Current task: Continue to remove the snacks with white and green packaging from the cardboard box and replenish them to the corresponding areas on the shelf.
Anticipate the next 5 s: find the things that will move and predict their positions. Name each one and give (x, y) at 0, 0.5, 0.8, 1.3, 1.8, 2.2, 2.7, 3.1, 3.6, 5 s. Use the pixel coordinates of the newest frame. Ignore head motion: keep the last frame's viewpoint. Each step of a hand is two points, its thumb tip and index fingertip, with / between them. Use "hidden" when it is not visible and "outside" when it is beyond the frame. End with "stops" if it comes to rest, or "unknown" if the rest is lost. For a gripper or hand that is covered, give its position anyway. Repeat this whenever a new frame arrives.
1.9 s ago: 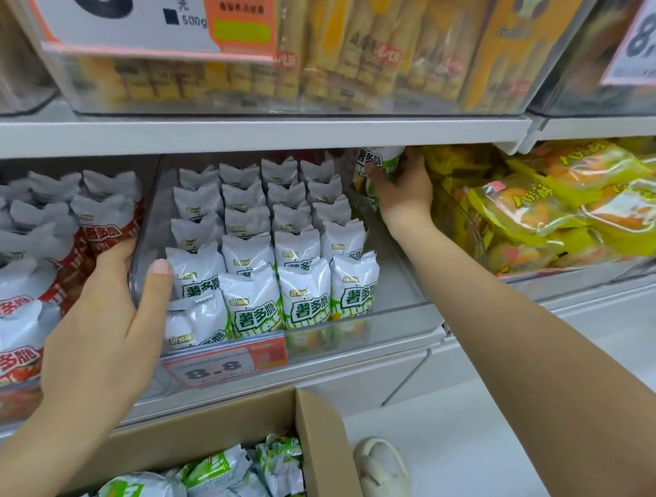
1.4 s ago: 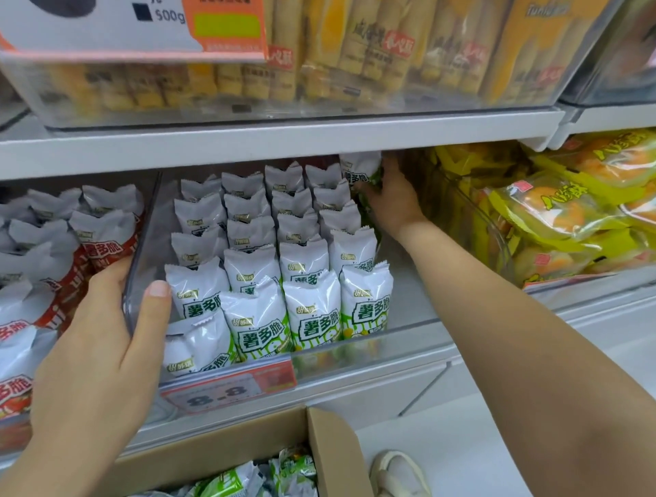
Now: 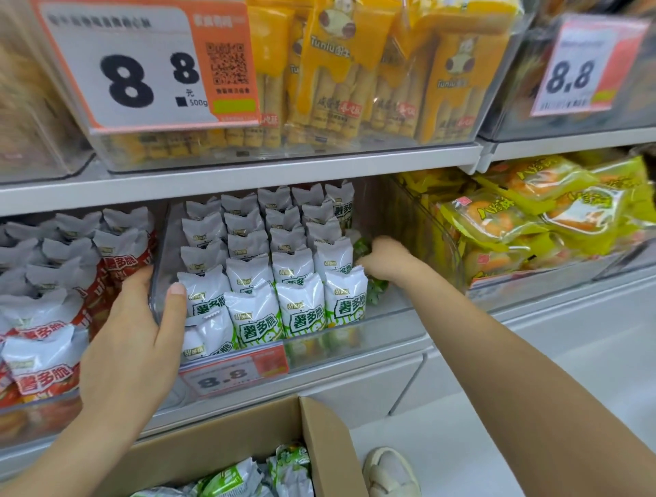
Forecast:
white and green snack packet: (367, 266) (360, 234) (349, 213) stops
left hand: (176, 285)/(164, 265) (179, 286)/(166, 264) (178, 284)/(164, 261) (178, 283)/(163, 267) outside outside outside outside outside outside
right hand: (355, 265)/(362, 263) (344, 230)/(360, 230) (338, 216)/(354, 212) (343, 213)/(354, 205) outside outside outside outside outside outside

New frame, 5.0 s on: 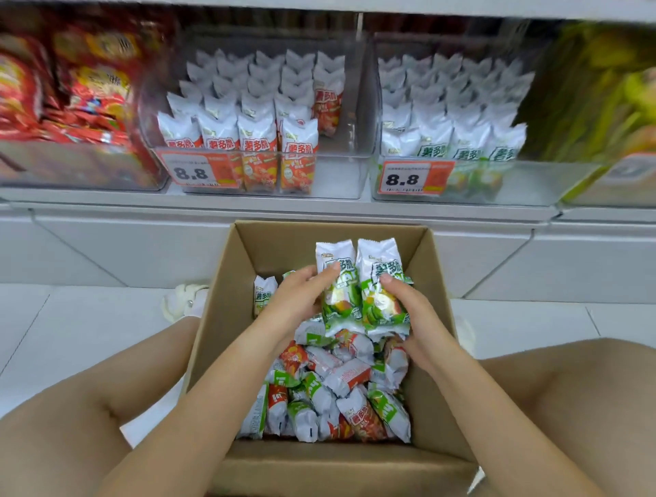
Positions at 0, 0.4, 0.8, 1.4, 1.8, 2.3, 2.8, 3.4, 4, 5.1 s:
white and green snack packet: (339, 285) (385, 249) (510, 147) (529, 104) stops
white and green snack packet: (381, 287) (431, 256) (569, 151) (590, 132) (555, 140) (530, 136) (530, 129) stops
white and green snack packet: (395, 286) (395, 286) (395, 286) (395, 286) (395, 286) (395, 286) (395, 286) (395, 286) (390, 281) (353, 305)
left hand: (340, 258)/(336, 266) (397, 235)/(381, 232) (519, 160)/(488, 125) (529, 111)/(523, 79) (597, 83)/(591, 73) (542, 125)/(522, 126) (536, 97)/(540, 100) (306, 311)/(317, 314) (309, 311)/(313, 311) (310, 293)/(305, 274)
right hand: (373, 274)/(359, 278) (415, 265)/(408, 244) (543, 163)/(574, 134) (566, 141)/(611, 114) (544, 146)/(571, 119) (546, 163)/(547, 150) (556, 162)/(549, 156) (394, 329)/(388, 327) (388, 288)/(380, 278) (341, 299)/(360, 292)

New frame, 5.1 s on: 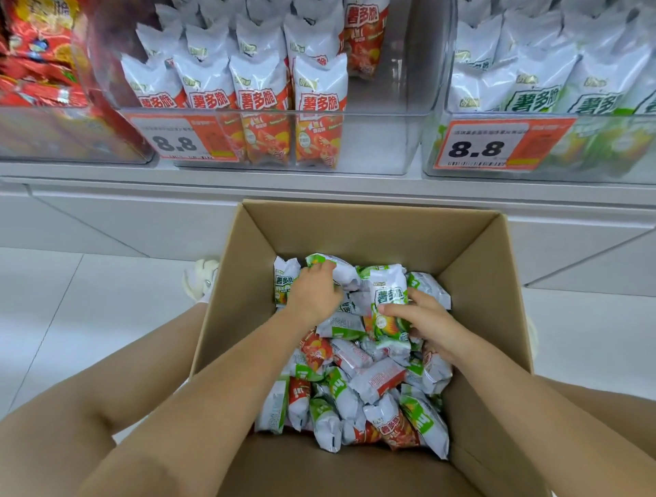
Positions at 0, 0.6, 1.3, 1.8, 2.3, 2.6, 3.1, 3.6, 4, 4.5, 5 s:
white and green snack packet: (336, 271) (350, 262) (490, 232) outside outside stops
white and green snack packet: (388, 305) (402, 286) (585, 265) outside outside outside outside outside outside outside outside
left hand: (336, 286)/(331, 260) (351, 272)/(344, 249) (525, 216)/(492, 186) outside outside outside outside outside outside outside outside
right hand: (374, 301)/(398, 285) (385, 284)/(392, 272) (573, 269)/(526, 221) outside outside outside outside outside outside outside outside

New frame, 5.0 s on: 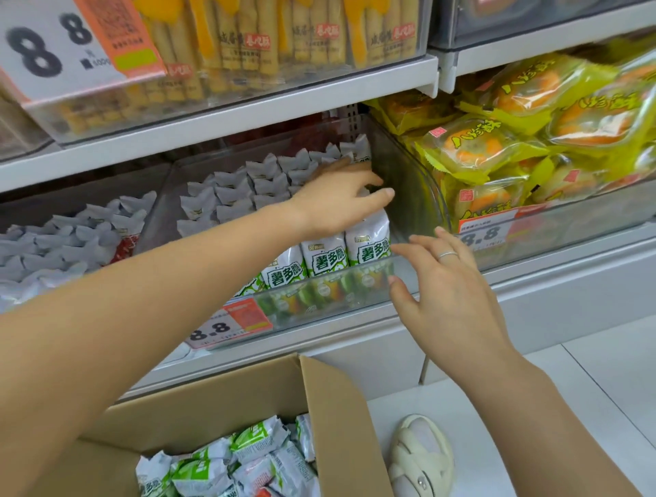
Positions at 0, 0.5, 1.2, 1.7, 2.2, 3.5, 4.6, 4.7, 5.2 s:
white and green snack packet: outside outside outside outside (144, 463) (209, 289) (368, 144) (372, 145) (369, 170)
white and green snack packet: outside outside (274, 475) (252, 488) (150, 438) (357, 276) (450, 209) (455, 203) (447, 205)
left hand: (394, 189)/(383, 192) outside outside outside/(199, 494) (112, 440)/(130, 446) (160, 298)/(194, 278) (379, 133)/(355, 105) (382, 136)/(359, 110) (379, 140)/(373, 154)
right hand: (395, 269)/(395, 245) (244, 484)/(249, 468) (275, 494)/(290, 448) (241, 490)/(261, 479) (145, 450)/(165, 435) (350, 284)/(368, 275) (424, 217)/(477, 167) (430, 214)/(490, 169) (422, 223)/(464, 173)

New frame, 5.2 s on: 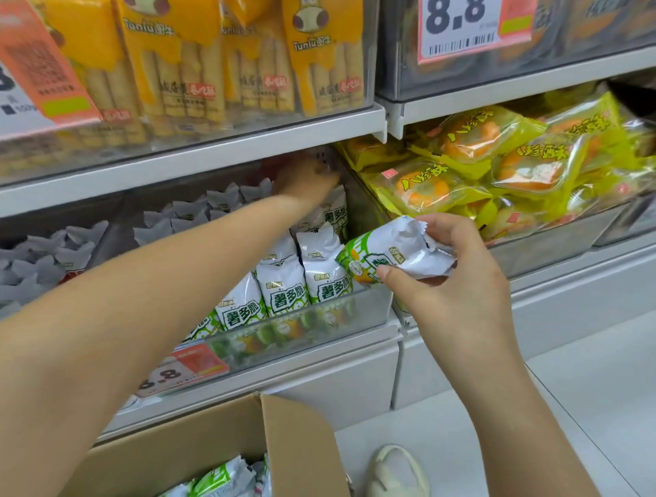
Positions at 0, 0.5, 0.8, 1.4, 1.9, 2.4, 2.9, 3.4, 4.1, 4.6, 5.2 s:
white and green snack packet: (395, 251) (335, 228) (312, 197) (313, 179) (334, 199) (348, 227) (346, 225) (338, 214) stops
left hand: (339, 173)/(334, 186) (346, 253)/(340, 203) (329, 219)/(309, 185) (323, 166)/(298, 173) (349, 212)/(321, 194) (342, 239)/(324, 221) (362, 214)/(329, 203) (338, 266)/(334, 215) outside outside outside
right hand: (373, 266)/(410, 220) (344, 271)/(365, 209) (356, 304)/(364, 261) (359, 296)/(362, 261) (360, 299)/(362, 265) (363, 303)/(361, 266) (363, 306)/(360, 267) (352, 338)/(348, 304) outside outside outside

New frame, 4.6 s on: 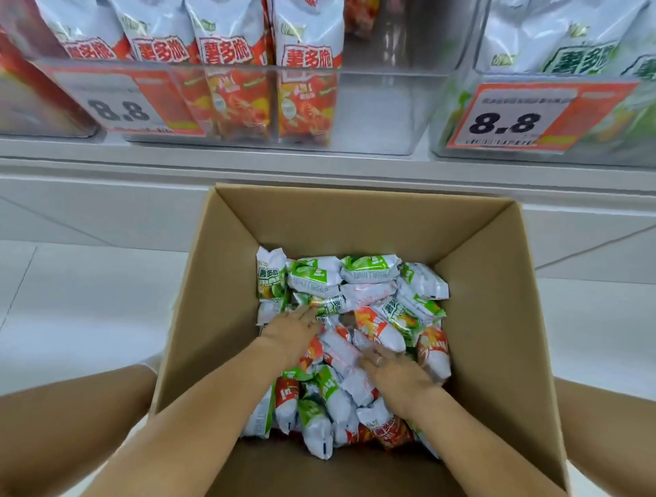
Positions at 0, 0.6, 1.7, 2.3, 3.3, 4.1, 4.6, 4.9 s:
white and red snack packet: (311, 350) (326, 294) (468, 149) outside outside stops
white and red snack packet: (362, 384) (381, 323) hidden outside outside outside (370, 15) (379, 24)
left hand: (292, 345)/(321, 313) (342, 308)/(324, 282) (500, 232)/(451, 124) outside (511, 83)/(460, 8) outside (360, 26)/outside (377, 44)/outside
right hand: (392, 382)/(357, 348) (367, 342)/(380, 295) unknown

